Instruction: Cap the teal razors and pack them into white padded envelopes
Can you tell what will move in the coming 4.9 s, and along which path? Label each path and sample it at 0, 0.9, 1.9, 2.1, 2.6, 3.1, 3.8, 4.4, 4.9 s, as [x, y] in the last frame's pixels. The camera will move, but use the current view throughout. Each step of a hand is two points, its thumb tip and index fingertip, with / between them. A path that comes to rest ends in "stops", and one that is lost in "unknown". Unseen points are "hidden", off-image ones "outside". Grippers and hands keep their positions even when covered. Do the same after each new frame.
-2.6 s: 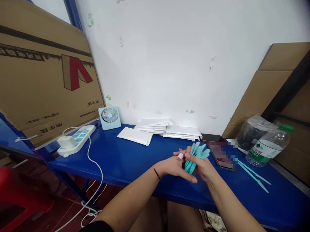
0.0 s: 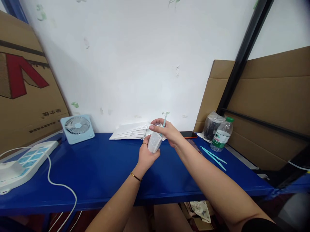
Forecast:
white padded envelope: [155, 141] [153, 155] [128, 113] [130, 118] [141, 120] stops
white padded envelope: [161, 131] [161, 131] [161, 131] [161, 131] [157, 130] [170, 128] [155, 129] [146, 127] [132, 123]
left hand: [159, 150]/[152, 136] [163, 184]/[164, 169] [132, 126]/[131, 126] [129, 128]/[128, 128] [130, 134]/[128, 133] [163, 144]/[164, 144] [159, 122]/[154, 117] [151, 120]/[147, 117] [140, 118]/[136, 114]
right hand: [152, 127]/[153, 124] [171, 167]/[168, 167] [149, 118]/[149, 123] [147, 121]/[148, 121] [166, 134]/[161, 128] [181, 123]/[180, 122] [174, 138]/[169, 138] [167, 140]/[166, 146] [168, 141]/[169, 147]

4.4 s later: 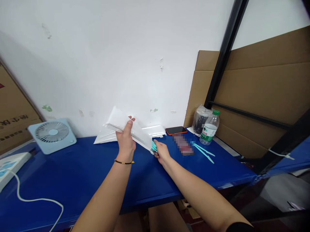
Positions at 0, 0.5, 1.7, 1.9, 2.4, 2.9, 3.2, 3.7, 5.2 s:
white padded envelope: [130, 129] [111, 126] [104, 166] stops
bunch of teal razors: [154, 147] [151, 151] [152, 161] stops
left hand: [131, 121]/[129, 118] [118, 120]/[115, 115] [130, 169]/[131, 149] [140, 154]/[140, 146] [147, 149]/[148, 145] [144, 148]/[144, 149] [146, 149]/[146, 149] [144, 150]/[143, 150] [146, 152]/[144, 150]
right hand: [155, 139]/[155, 146] [157, 140]/[159, 146] [159, 155]/[157, 152] [159, 146]/[158, 145] [158, 147]/[158, 146] [159, 147]/[159, 146] [164, 153]/[163, 150] [163, 148]/[164, 147] [161, 150]/[163, 150]

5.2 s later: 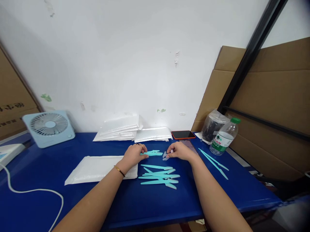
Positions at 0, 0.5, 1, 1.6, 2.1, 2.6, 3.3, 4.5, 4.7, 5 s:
teal razor: hidden hidden [162, 176] [161, 176] [159, 158] hidden hidden hidden hidden hidden
teal razor: hidden hidden hidden hidden [156, 177] [161, 175] [157, 159] hidden hidden hidden
teal razor: hidden hidden hidden hidden hidden hidden [158, 176] [160, 168] [156, 161] hidden
teal razor: hidden hidden hidden hidden hidden [158, 175] [158, 175] [158, 175] [161, 172] [161, 151]
left hand: [149, 157]/[147, 154] [150, 160]/[147, 160] [158, 167]/[154, 166] [158, 173]/[155, 169] [151, 158]/[148, 158] [158, 175]/[155, 173] [151, 159]/[149, 159] [154, 168]/[151, 167] [150, 163]/[147, 162] [156, 159]/[154, 160]
right hand: [167, 157]/[168, 156] [169, 162]/[170, 162] [173, 172]/[171, 169] [173, 168]/[173, 164] [171, 160]/[172, 159] [173, 176]/[170, 170] [167, 160]/[167, 159] [173, 171]/[173, 169] [176, 172]/[176, 169] [170, 163]/[171, 163]

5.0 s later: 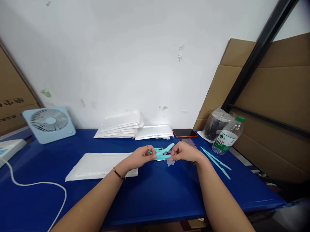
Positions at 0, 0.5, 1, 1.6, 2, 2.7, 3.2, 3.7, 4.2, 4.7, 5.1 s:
teal razor: [217, 159] [217, 159] [217, 159] [218, 161] [208, 141] [159, 154] [152, 148] [159, 151] [151, 145] stops
teal razor: [163, 151] [154, 151] [155, 152] hidden hidden hidden hidden hidden hidden hidden hidden
clear razor cap: hidden hidden hidden hidden hidden [169, 154] [171, 145] [166, 144] [167, 145] [164, 143] [162, 146]
left hand: [156, 157]/[154, 158] [151, 153]/[149, 154] [150, 154]/[148, 154] [153, 163]/[154, 156] [154, 160]/[156, 146] [155, 153]/[155, 154] [148, 148]/[146, 153] [153, 152]/[153, 158] [146, 147]/[148, 152] [145, 148]/[146, 154] [145, 148]/[146, 154]
right hand: [171, 162]/[172, 161] [170, 150]/[171, 151] [173, 153]/[174, 152] [221, 161]/[222, 160] [213, 147]/[214, 151] [169, 155]/[169, 149] [170, 146]/[169, 143] [167, 144]/[165, 143] [167, 142]/[167, 144] [166, 142]/[163, 141] [165, 144]/[161, 143]

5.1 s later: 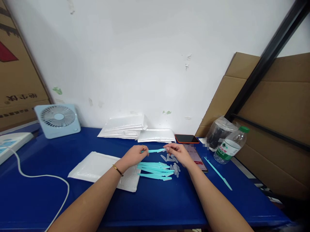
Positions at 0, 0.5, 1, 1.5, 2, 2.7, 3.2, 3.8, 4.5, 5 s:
teal razor: hidden hidden [158, 163] [154, 151] [155, 151] [153, 151] hidden hidden hidden hidden
teal razor: hidden hidden hidden hidden hidden [158, 162] [154, 151] [155, 151] [153, 151] hidden
clear razor cap: [164, 150] [156, 150] [156, 150] hidden hidden hidden hidden hidden hidden hidden
clear razor cap: hidden [163, 157] [166, 147] [170, 147] [163, 150] hidden hidden hidden hidden hidden
clear razor cap: hidden hidden hidden hidden hidden [169, 156] [168, 151] [165, 150] hidden hidden
left hand: [148, 151]/[148, 157] [147, 153]/[147, 151] [152, 163]/[151, 165] [149, 150]/[147, 154] [150, 151]/[149, 154] [151, 161]/[149, 161] [149, 150]/[148, 153] [149, 150]/[148, 153] [148, 149]/[147, 153] [152, 161]/[151, 163]
right hand: [168, 148]/[164, 147] [164, 156]/[165, 154] [166, 149]/[165, 148] [172, 144]/[172, 147] [165, 147]/[166, 149] [175, 160]/[175, 161] [169, 152]/[169, 151] [166, 154]/[167, 151] [167, 150]/[166, 148] [168, 153]/[167, 153]

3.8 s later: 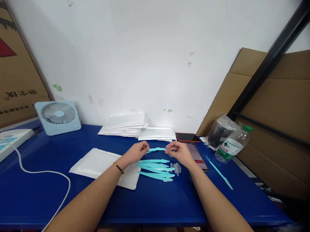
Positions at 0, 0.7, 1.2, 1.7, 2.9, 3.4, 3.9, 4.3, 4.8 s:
teal razor: hidden [158, 161] [159, 161] [157, 147] hidden hidden hidden hidden hidden
teal razor: hidden hidden hidden hidden hidden hidden [160, 165] [158, 161] [159, 158]
clear razor cap: hidden [169, 153] [168, 152] [169, 143] hidden hidden hidden hidden hidden
clear razor cap: hidden hidden hidden hidden hidden hidden [171, 164] [169, 161] [166, 158]
left hand: [150, 148]/[148, 151] [148, 148]/[148, 151] [153, 160]/[151, 161] [152, 150]/[149, 152] [150, 160]/[148, 160] [152, 158]/[150, 158] [154, 166]/[152, 165] [152, 162]/[150, 163] [154, 159]/[152, 160]
right hand: [166, 152]/[168, 149] [168, 148]/[167, 147] [168, 151]/[167, 151] [172, 142]/[172, 142] [170, 156]/[168, 154] [165, 157]/[163, 157] [173, 166]/[170, 163] [171, 163]/[171, 162] [168, 159]/[166, 159]

